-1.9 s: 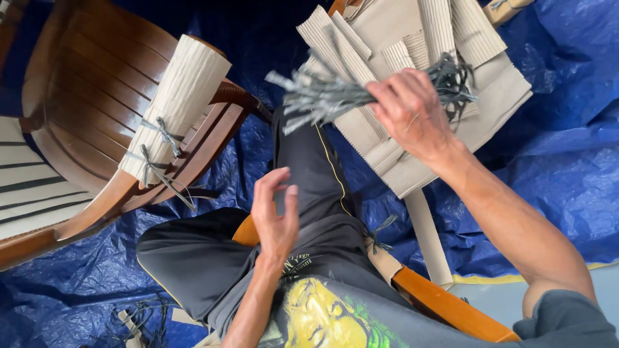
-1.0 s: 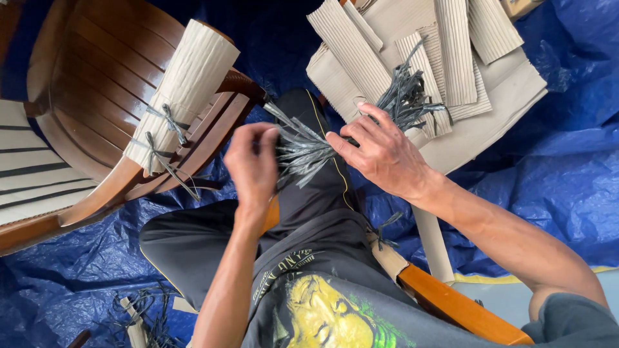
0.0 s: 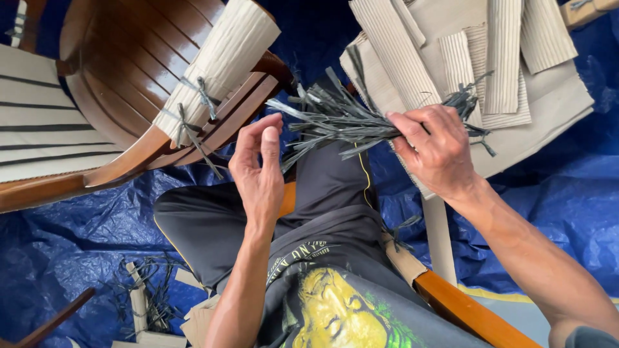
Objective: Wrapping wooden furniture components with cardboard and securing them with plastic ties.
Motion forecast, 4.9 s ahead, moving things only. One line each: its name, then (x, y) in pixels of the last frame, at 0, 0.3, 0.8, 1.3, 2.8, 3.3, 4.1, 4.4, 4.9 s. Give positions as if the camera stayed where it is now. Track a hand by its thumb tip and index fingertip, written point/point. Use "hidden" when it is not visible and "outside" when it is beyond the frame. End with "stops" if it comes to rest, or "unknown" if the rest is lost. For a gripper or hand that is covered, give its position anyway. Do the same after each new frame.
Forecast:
bundle of dark plastic ties: (392, 122) (379, 126) (384, 128) (482, 72) (325, 128) stops
single dark plastic tie: hidden (303, 116) (279, 117) (207, 123) (276, 130) (244, 93) (198, 65) (211, 73) (209, 59)
left hand: (271, 130)/(278, 120) (284, 117)/(297, 111) (254, 116)/(264, 113) (132, 147)/(142, 141) (188, 58)/(199, 67) (180, 33)/(188, 41) (189, 88)/(191, 82) (195, 81)/(195, 72) (167, 34)/(174, 30)
right hand: (397, 138)/(391, 117) (399, 138)/(390, 117) (405, 132)/(397, 113) (503, 88)/(513, 71) (225, 93)/(228, 97) (256, 95)/(254, 97) (198, 64)/(202, 62) (208, 61)/(202, 58) (208, 63)/(209, 71)

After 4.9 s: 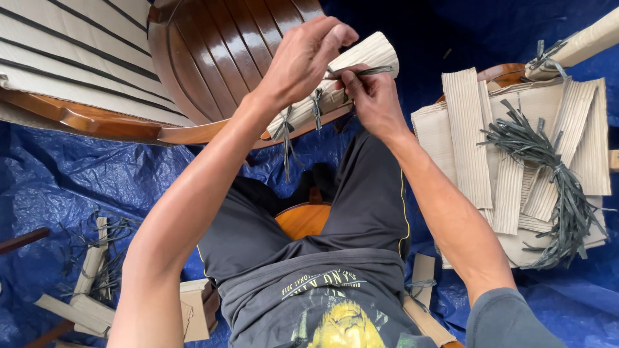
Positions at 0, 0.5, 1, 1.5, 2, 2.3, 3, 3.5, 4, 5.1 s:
single dark plastic tie: (353, 73) (344, 93) (349, 88) (350, 94) (348, 100) (348, 95) (355, 77) (349, 72) (349, 68) (345, 76)
left hand: (345, 41)/(349, 41) (336, 74)/(325, 74) (343, 69)/(335, 74) (351, 67)/(346, 66) (342, 49)/(336, 52) (346, 46)/(339, 50) (335, 51)/(330, 51) (349, 70)/(347, 60) (343, 77)/(330, 70) (337, 56)/(349, 53)
right hand: (344, 76)/(337, 81) (349, 87)/(345, 79) (346, 86)/(350, 86) (372, 100)/(353, 109) (362, 115)/(355, 105) (348, 109)/(355, 94) (361, 75)/(353, 78) (344, 74)/(341, 73) (342, 70)/(341, 78) (345, 70)/(354, 69)

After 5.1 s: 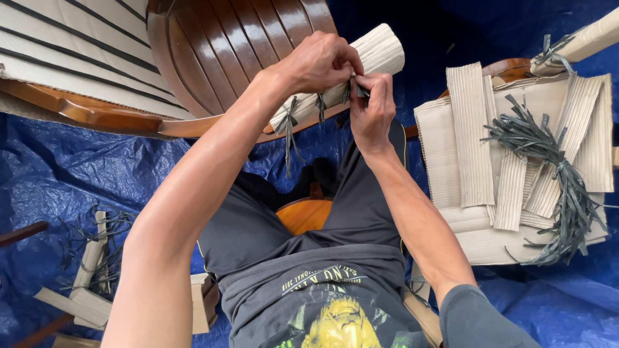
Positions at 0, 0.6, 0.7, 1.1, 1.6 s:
wooden armchair with cardboard wrapping: (208, 60) (208, 60) (208, 60) (208, 60) (183, 79)
left hand: (345, 66)/(357, 64) (344, 78)/(343, 74) (341, 78)/(341, 72) (326, 64)/(327, 61) (251, 80)/(248, 93)
right hand: (352, 80)/(361, 79) (350, 84)/(360, 86) (349, 93)/(357, 96) (330, 128)/(334, 130) (397, 49)/(392, 47)

